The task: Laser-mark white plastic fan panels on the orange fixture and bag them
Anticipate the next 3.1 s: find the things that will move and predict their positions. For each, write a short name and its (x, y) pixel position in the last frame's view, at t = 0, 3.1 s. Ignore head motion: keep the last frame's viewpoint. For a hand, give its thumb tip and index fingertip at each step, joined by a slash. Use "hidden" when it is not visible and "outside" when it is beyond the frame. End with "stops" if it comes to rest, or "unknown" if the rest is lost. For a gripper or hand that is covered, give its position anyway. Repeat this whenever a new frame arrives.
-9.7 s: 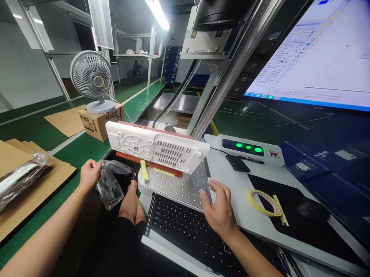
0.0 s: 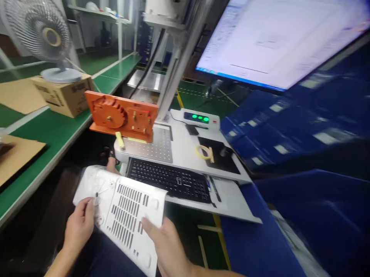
white plastic fan panel: (119, 212) (18, 195)
clear plastic bag: (88, 185) (10, 193)
left hand: (91, 204)/(92, 202) (67, 229)/(76, 187)
right hand: (144, 216)/(137, 206) (60, 218)/(32, 215)

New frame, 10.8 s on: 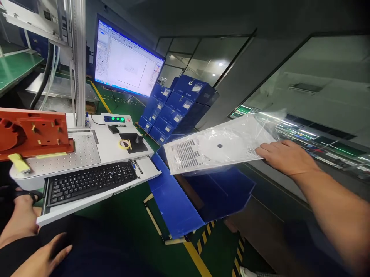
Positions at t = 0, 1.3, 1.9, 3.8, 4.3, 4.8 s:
white plastic fan panel: (215, 148) outside outside (39, 194) (61, 183) (55, 174)
clear plastic bag: (225, 144) outside outside (18, 196) outside hidden
left hand: (74, 242)/(72, 227) outside unknown
right hand: (261, 154)/(261, 156) outside (58, 201)/(51, 201) unknown

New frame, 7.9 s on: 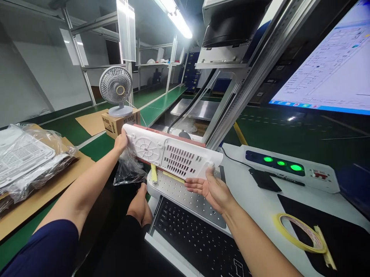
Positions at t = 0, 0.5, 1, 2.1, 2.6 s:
clear plastic bag: (128, 168) (130, 169) (132, 171) (145, 184) (125, 191)
right hand: (207, 167)/(192, 171) (206, 165)/(194, 173) (206, 164)/(203, 173) (203, 193)/(206, 205) outside

